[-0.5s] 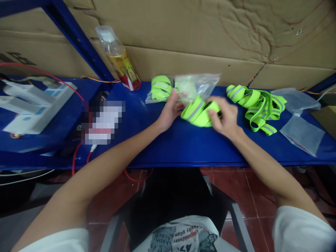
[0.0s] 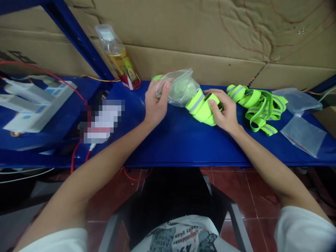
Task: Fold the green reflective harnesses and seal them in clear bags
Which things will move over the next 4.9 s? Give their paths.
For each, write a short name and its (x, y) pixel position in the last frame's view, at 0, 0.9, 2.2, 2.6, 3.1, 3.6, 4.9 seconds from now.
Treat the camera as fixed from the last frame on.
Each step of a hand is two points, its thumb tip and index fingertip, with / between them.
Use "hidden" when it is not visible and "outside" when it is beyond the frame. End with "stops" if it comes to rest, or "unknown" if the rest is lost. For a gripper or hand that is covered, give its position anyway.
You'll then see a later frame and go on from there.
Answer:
folded green reflective harness: (203, 109) (195, 116) (195, 119) (197, 118) (201, 113) stops
clear plastic zip bag: (178, 87) (180, 87) (173, 84) (174, 80) (196, 78) (196, 83) (196, 86)
right hand: (209, 103)/(203, 100) (196, 106)/(194, 107) (191, 113)/(197, 90) (192, 113)/(192, 99) (198, 103)/(208, 105) (200, 104)/(211, 103) (200, 100)/(200, 102)

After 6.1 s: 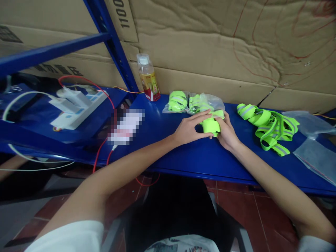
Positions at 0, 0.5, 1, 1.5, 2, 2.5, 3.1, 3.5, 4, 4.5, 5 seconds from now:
folded green reflective harness: (212, 123) (208, 121) (206, 120) (208, 117) (207, 120) (211, 122) (206, 123) (208, 123) (208, 121) (208, 117) (208, 116)
clear plastic zip bag: (212, 106) (209, 106) (210, 108) (210, 109) (210, 112) (214, 115) (209, 118) (209, 118) (209, 118) (209, 113) (208, 112)
left hand: (211, 134)/(215, 115) (207, 128)/(208, 115) (211, 129)/(210, 113) (203, 119)/(207, 112) (208, 127)/(211, 111) (209, 131)/(214, 112) (199, 121)/(203, 114) (201, 121)/(207, 118) (201, 130)/(207, 116) (197, 128)/(204, 119) (197, 126)/(202, 118)
right hand: (213, 115)/(217, 109) (212, 115)/(211, 107) (210, 117)/(213, 107) (208, 125)/(213, 103) (211, 121)/(210, 112) (212, 119)/(215, 110) (205, 128)/(206, 115) (206, 124)/(207, 115) (202, 130)/(210, 111) (207, 129)/(211, 109) (204, 131)/(214, 105)

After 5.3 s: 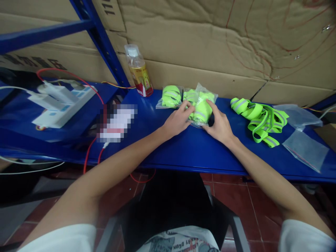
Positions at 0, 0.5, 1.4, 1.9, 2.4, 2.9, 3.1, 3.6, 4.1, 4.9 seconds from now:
folded green reflective harness: (202, 109) (200, 108) (200, 103) (199, 104) (200, 99) (199, 106) (199, 108) (203, 106) (214, 105) (206, 117)
clear plastic zip bag: (202, 106) (200, 106) (200, 102) (199, 103) (200, 98) (199, 105) (199, 108) (202, 107) (217, 105) (207, 114)
left hand: (190, 119)/(193, 115) (189, 120)/(193, 112) (188, 117)/(194, 105) (186, 115)/(192, 106) (187, 115)/(190, 115) (189, 118)/(191, 118) (190, 120)/(191, 121) (195, 125)/(196, 120) (191, 109)/(185, 96) (198, 107)/(192, 119)
right hand: (199, 124)/(205, 100) (205, 120)/(203, 103) (206, 119)/(204, 101) (204, 120)/(203, 103) (207, 116)/(206, 102) (198, 122)/(202, 105) (196, 124)/(201, 105) (201, 120)/(202, 106) (219, 105)/(216, 99) (213, 110)/(212, 106)

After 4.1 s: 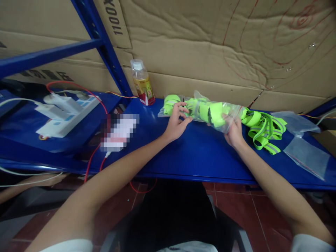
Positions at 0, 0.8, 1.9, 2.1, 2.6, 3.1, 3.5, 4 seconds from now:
folded green reflective harness: (214, 113) (207, 125) (204, 143) (204, 144) (202, 140) (199, 139) (196, 139) (196, 141)
clear plastic zip bag: (217, 113) (208, 122) (204, 139) (204, 140) (201, 138) (198, 137) (196, 137) (195, 139)
left hand: (193, 117)/(186, 105) (199, 116)/(194, 126) (198, 117)/(197, 119) (197, 118)/(196, 120) (195, 116)/(193, 117) (198, 115)/(196, 123) (196, 117)/(194, 117) (199, 121)/(196, 119)
right hand: (219, 114)/(216, 108) (214, 119)/(213, 114) (205, 125)/(205, 121) (204, 126)/(204, 122) (209, 117)/(209, 119) (210, 118)/(210, 119) (210, 117)/(209, 118) (209, 120)/(210, 120)

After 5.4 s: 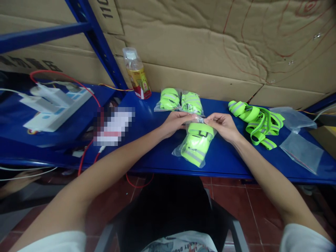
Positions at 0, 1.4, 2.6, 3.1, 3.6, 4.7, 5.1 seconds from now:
folded green reflective harness: (197, 143) (194, 151) (194, 147) (193, 151) (218, 88) (208, 101) (208, 101)
clear plastic zip bag: (196, 141) (193, 149) (193, 144) (192, 149) (225, 88) (208, 103) (208, 103)
left hand: (199, 117)/(197, 120) (203, 123)/(193, 129) (199, 120)/(191, 125) (199, 122)/(194, 127) (177, 94)/(181, 99) (193, 119)/(195, 119) (194, 121)/(194, 127)
right hand: (202, 121)/(204, 124) (200, 129)/(199, 132) (203, 126)/(201, 127) (201, 133)/(198, 133) (234, 101)/(225, 94) (188, 152)/(184, 128) (182, 164)/(174, 136)

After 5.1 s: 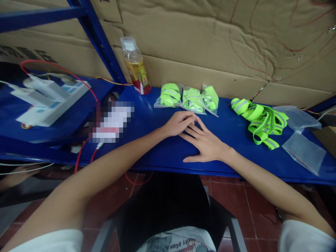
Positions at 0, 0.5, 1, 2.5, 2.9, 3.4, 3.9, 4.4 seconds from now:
left hand: (195, 118)/(195, 125) (196, 116)/(198, 122) (197, 115)/(197, 123) (200, 117)/(196, 125) (200, 113)/(196, 125) (199, 109)/(194, 125) (180, 95)/(190, 116) (182, 94)/(189, 118)

